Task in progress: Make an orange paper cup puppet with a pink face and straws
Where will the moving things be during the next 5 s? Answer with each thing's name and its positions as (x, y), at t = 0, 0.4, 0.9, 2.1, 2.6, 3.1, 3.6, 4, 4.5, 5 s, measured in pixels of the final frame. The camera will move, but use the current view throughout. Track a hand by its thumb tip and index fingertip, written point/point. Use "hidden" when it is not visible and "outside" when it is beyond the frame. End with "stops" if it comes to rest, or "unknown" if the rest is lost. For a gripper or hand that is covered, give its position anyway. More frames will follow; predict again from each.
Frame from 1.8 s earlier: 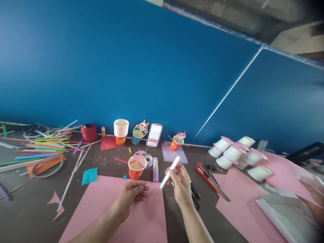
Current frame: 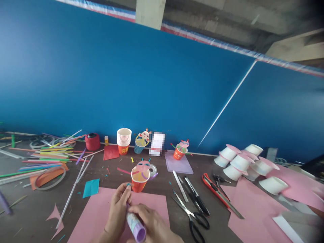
purple glue stick: (136, 227) outside (163, 201) (156, 203) (156, 201) (158, 202) (164, 189) (165, 202) outside outside
purple glue stick cap: (139, 221) (137, 226) (135, 234) (135, 233) (135, 231) (135, 231) (133, 228) (132, 225) hidden hidden
small teal paper cutout: (129, 184) (140, 195) (145, 200) hidden hidden (146, 202) (146, 199) (144, 196) stops
left hand: (132, 186)/(131, 190) (144, 196)/(143, 200) (147, 200)/(148, 206) (148, 202)/(148, 210) (148, 200)/(147, 210) (147, 199)/(146, 209) (146, 197)/(142, 208) (143, 195)/(140, 203) stops
right hand: outside/(128, 211) outside/(130, 232) (156, 201)/(157, 197) (152, 204)/(150, 201) (152, 205)/(151, 201) (154, 204)/(153, 199) (162, 190)/(160, 179) (163, 204)/(159, 189) outside/(136, 232) outside/(137, 233)

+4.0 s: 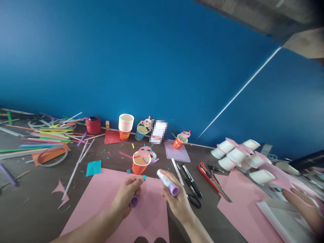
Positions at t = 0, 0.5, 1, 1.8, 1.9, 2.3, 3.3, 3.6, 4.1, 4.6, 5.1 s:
purple glue stick: (168, 183) (144, 219) (145, 217) (157, 221) (161, 214) (147, 202) stops
purple glue stick cap: (134, 201) hidden hidden (144, 195) (151, 188) (147, 182) stops
small teal paper cutout: (144, 178) (143, 176) (143, 176) (143, 175) (143, 175) (150, 181) (160, 165) (159, 161) (157, 160) (157, 153) hidden
orange cup puppet with pink face and straws: (141, 163) (141, 163) (141, 163) (141, 163) (141, 163) (141, 163) (141, 163) (141, 163) (143, 154) (141, 152) (143, 151)
left hand: (144, 177)/(141, 184) (144, 177)/(140, 181) (144, 177)/(140, 182) (143, 175)/(142, 181) (143, 176)/(140, 181) (149, 182)/(140, 187) (151, 183)/(154, 180) (153, 167)/(155, 159) (154, 161)/(155, 161) (150, 160)/(150, 160) (151, 159)/(151, 156)
right hand: (163, 186)/(160, 173) (141, 225)/(137, 207) (144, 223)/(138, 208) (158, 219)/(151, 205) (160, 215)/(151, 200) (160, 189)/(157, 185) (164, 165)/(162, 168) (161, 159)/(160, 162) (159, 159)/(157, 162) (159, 153)/(157, 154) (158, 154)/(157, 155)

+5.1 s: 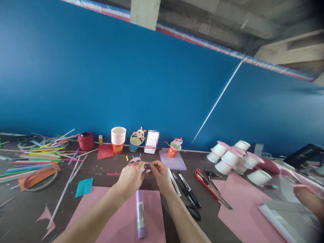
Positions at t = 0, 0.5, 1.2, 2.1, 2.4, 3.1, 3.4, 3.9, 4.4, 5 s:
small teal paper cutout: hidden hidden hidden hidden hidden hidden hidden (108, 176) (107, 179) (111, 184)
orange cup puppet with pink face and straws: (134, 163) (136, 159) (136, 159) (137, 160) (135, 159) (136, 159) (135, 174) stops
left hand: (144, 171)/(144, 167) (142, 169)/(144, 168) (146, 168)/(145, 168) (146, 169)/(145, 170) (145, 168)/(145, 169) (146, 169)/(145, 167) (129, 165)/(126, 159) (109, 179)/(110, 170) (107, 181)/(108, 172) (111, 188)/(112, 185)
right hand: (151, 164)/(150, 166) (150, 165)/(149, 167) (150, 166)/(149, 168) (149, 167)/(147, 169) (148, 169)/(147, 166) (149, 168)/(148, 168) (151, 168)/(150, 168) (150, 170)/(151, 166) (154, 172)/(154, 167) (150, 201)/(135, 203)

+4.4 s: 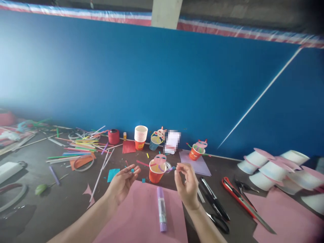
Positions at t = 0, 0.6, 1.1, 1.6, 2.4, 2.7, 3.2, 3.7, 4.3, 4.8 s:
purple glue stick: (162, 214) (162, 214) (154, 206) (166, 223) (171, 192) (171, 194) (168, 195) (165, 197) stops
purple glue stick cap: (160, 192) (160, 192) (139, 199) (135, 192) (140, 206) (140, 208) (139, 208) (139, 211) (138, 215) (138, 217)
small teal paper cutout: (133, 171) (137, 176) (142, 182) (144, 184) (148, 187) (146, 187) (148, 186) hidden hidden hidden
left hand: (133, 173)/(133, 165) (136, 179)/(136, 177) (141, 178)/(140, 173) (140, 169)/(138, 165) (148, 187)/(151, 181) (151, 188)/(151, 185) (151, 187)/(151, 183) (152, 189)/(153, 191) (152, 193)/(153, 192) (151, 194)/(152, 194)
right hand: (177, 171)/(178, 166) (173, 199)/(158, 197) (152, 211)/(149, 202) (168, 222)/(169, 214) (166, 193)/(167, 182) (166, 195)/(167, 184) (163, 197)/(164, 187) (161, 200)/(159, 191) (159, 200)/(157, 191) (158, 199)/(156, 191)

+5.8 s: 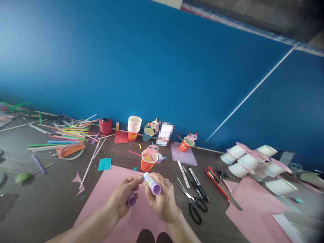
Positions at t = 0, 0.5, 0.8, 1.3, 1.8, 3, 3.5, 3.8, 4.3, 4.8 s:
purple glue stick: (152, 184) (156, 185) (147, 200) (141, 207) (140, 205) (128, 196) stops
purple glue stick cap: (132, 199) (131, 191) (131, 186) (130, 187) (131, 188) (126, 179) stops
small teal paper cutout: (143, 178) (138, 172) (136, 167) (134, 167) (135, 167) (136, 158) (132, 153) (130, 151) stops
left hand: (142, 176)/(142, 180) (138, 173)/(137, 174) (136, 167)/(136, 170) (135, 165)/(133, 170) (136, 166)/(134, 170) (135, 157)/(136, 155) (130, 153)/(129, 154) (132, 153)/(132, 151) stops
right hand: (149, 184)/(147, 180) (152, 186)/(151, 178) (143, 201)/(141, 191) (140, 208)/(132, 200) (137, 206)/(129, 198) (141, 156)/(135, 154) (139, 151)/(136, 154) (133, 150)/(132, 151) (132, 150)/(131, 151) (131, 149)/(130, 149)

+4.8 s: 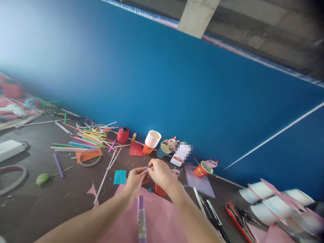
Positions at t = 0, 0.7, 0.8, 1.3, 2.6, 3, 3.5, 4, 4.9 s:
small teal paper cutout: (186, 184) (186, 184) (186, 184) (186, 184) (185, 190) (185, 189) (184, 191) (186, 193) (189, 196)
small teal paper cutout: (147, 169) (146, 167) (146, 167) (145, 165) (154, 158) (154, 155) (152, 157) hidden hidden
orange cup puppet with pink face and straws: (161, 188) (161, 188) (161, 188) (161, 188) (165, 178) (165, 178) (163, 177) (164, 178) (165, 180)
left hand: (151, 170)/(150, 168) (148, 170)/(147, 166) (146, 170)/(145, 165) (143, 167)/(143, 162) (154, 158)/(152, 153) (154, 157)/(153, 153) (151, 156)/(151, 153) (153, 156)/(153, 155) (160, 165)/(158, 163)
right hand: (151, 167)/(149, 166) (185, 193)/(181, 190) (184, 197)/(180, 194) (176, 203)/(172, 201) (171, 194)/(177, 181) (171, 194)/(177, 181) (172, 194)/(176, 181) (173, 193)/(176, 181) (174, 194)/(178, 180)

